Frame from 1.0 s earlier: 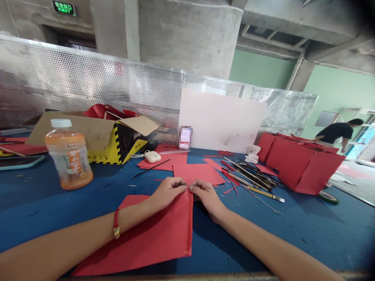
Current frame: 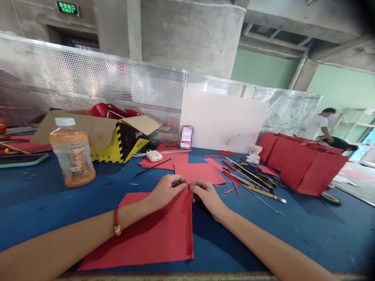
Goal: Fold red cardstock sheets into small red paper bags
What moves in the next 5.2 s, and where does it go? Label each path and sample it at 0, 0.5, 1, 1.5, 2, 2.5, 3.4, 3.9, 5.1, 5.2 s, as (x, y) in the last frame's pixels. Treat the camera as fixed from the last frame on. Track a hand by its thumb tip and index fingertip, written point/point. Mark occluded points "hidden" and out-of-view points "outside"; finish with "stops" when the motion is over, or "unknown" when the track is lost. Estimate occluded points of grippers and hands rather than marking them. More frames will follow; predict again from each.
red cardstock sheet: (151, 229) (151, 230) (150, 231) (151, 231) (151, 230) (155, 226) (160, 223) (166, 212) (181, 193) (181, 193)
left hand: (187, 184)/(186, 189) (188, 193)/(189, 186) (187, 195)/(189, 186) (188, 196)/(188, 187) (187, 192)/(186, 184) (185, 190)/(185, 182) (185, 188)/(185, 180) (182, 187)/(179, 179) (176, 172)/(171, 177) (177, 172)/(171, 177)
right hand: (190, 188)/(191, 193) (191, 194)/(191, 195) (190, 193)/(190, 196) (191, 195)/(191, 198) (191, 193)/(191, 197) (192, 193)/(195, 196) (193, 189)/(195, 191) (197, 183)/(200, 187) (206, 175)/(210, 182) (206, 174)/(210, 182)

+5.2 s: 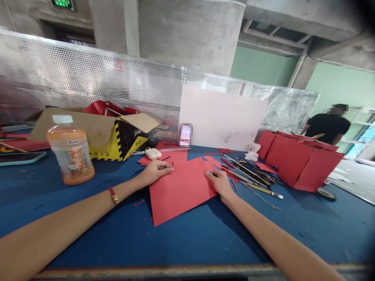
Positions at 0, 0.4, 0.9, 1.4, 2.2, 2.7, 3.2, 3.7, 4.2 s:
red cardstock sheet: (180, 190) (183, 189) (180, 188) (176, 181) (178, 182) (176, 195) (174, 199) stops
right hand: (205, 171)/(209, 179) (207, 170)/(209, 177) (210, 167)/(211, 174) (203, 175)/(205, 174) (216, 165)/(215, 170) (209, 173)/(204, 172) (205, 178)/(204, 182) (205, 182)/(205, 185) (208, 177)/(208, 181)

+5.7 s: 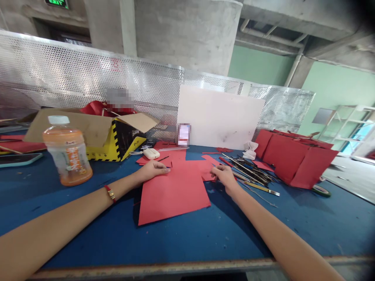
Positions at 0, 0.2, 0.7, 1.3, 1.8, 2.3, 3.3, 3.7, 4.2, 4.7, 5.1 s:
red cardstock sheet: (173, 192) (175, 180) (174, 178) (174, 178) (170, 172) (170, 174) (171, 181) stops
left hand: (172, 171)/(169, 174) (169, 164)/(167, 166) (169, 162)/(166, 165) (168, 162)/(166, 165) (165, 157)/(162, 158) (164, 157)/(162, 159) (167, 163)/(164, 166) stops
right hand: (211, 171)/(211, 175) (212, 167)/(211, 171) (206, 183)/(204, 180) (207, 176)/(208, 179) (216, 167)/(217, 169) (207, 171)/(208, 175) (207, 186)/(207, 189) (208, 186)/(207, 190) (210, 181)/(214, 183) (203, 179)/(206, 185) (208, 188)/(207, 189)

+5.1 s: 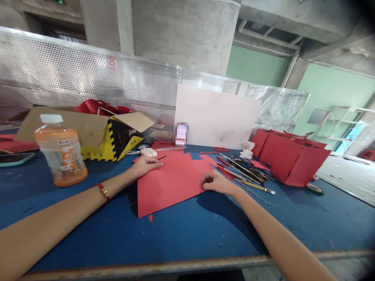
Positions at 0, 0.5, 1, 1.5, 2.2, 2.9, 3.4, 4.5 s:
red cardstock sheet: (169, 183) (169, 183) (170, 183) (178, 182) (179, 204) (173, 197) (153, 215) (167, 225)
red cardstock sheet: (200, 168) (200, 168) (200, 168) (200, 168) (200, 168) (200, 168) (200, 168) (190, 169)
left hand: (165, 164)/(162, 167) (165, 164)/(162, 168) (165, 165)/(163, 168) (169, 172)/(165, 174) (170, 183)/(167, 182) (170, 180)/(172, 182) (175, 193)/(182, 182) (176, 195)/(179, 181)
right hand: (204, 187)/(204, 188) (202, 186)/(203, 188) (202, 173)/(205, 159) (200, 172)/(204, 177) (199, 175)/(200, 178) (206, 167)/(205, 170) (206, 179)/(202, 175) (210, 167)/(212, 165)

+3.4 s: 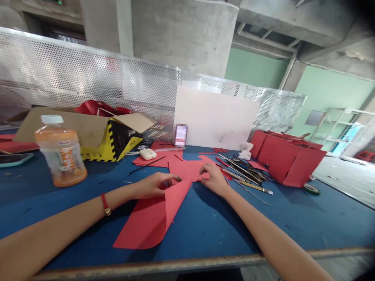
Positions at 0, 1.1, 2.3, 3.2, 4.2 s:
red cardstock sheet: (154, 215) (167, 224) stops
red cardstock sheet: (191, 170) (190, 170) (185, 172) (182, 172) (179, 217)
left hand: (174, 193)/(181, 182) (175, 195)/(179, 181) (169, 183)/(171, 185) (168, 167)/(166, 169) (175, 190)/(176, 177)
right hand: (205, 179)/(201, 175) (209, 168)/(211, 166) (204, 178)/(202, 174) (201, 170)/(203, 176) (195, 202)/(193, 190)

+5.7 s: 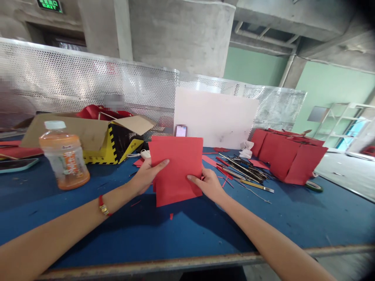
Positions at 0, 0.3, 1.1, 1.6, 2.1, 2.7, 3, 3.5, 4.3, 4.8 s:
red cardstock sheet: (176, 169) (183, 166) (185, 166) (187, 166) (188, 165) (184, 166) (182, 164) (180, 188) (182, 169) (184, 170)
red cardstock sheet: (178, 170) (184, 165) (185, 166) (187, 166) (188, 165) (185, 166) (182, 164) (180, 188) (182, 169) (185, 170)
left hand: (170, 159)/(170, 154) (175, 167)/(178, 164) (179, 173)/(181, 165) (180, 180)/(185, 172) (178, 172)/(182, 169) (179, 173)/(182, 169) (177, 168)/(178, 163) unknown
right hand: (188, 176)/(188, 174) (195, 167)/(192, 166) (191, 173)/(190, 167) (196, 169)/(194, 167) (194, 171)/(193, 167) (193, 171)/(190, 168) (197, 166)/(196, 175) (200, 170)/(200, 168) (197, 174)/(198, 167) (199, 170)/(201, 164)

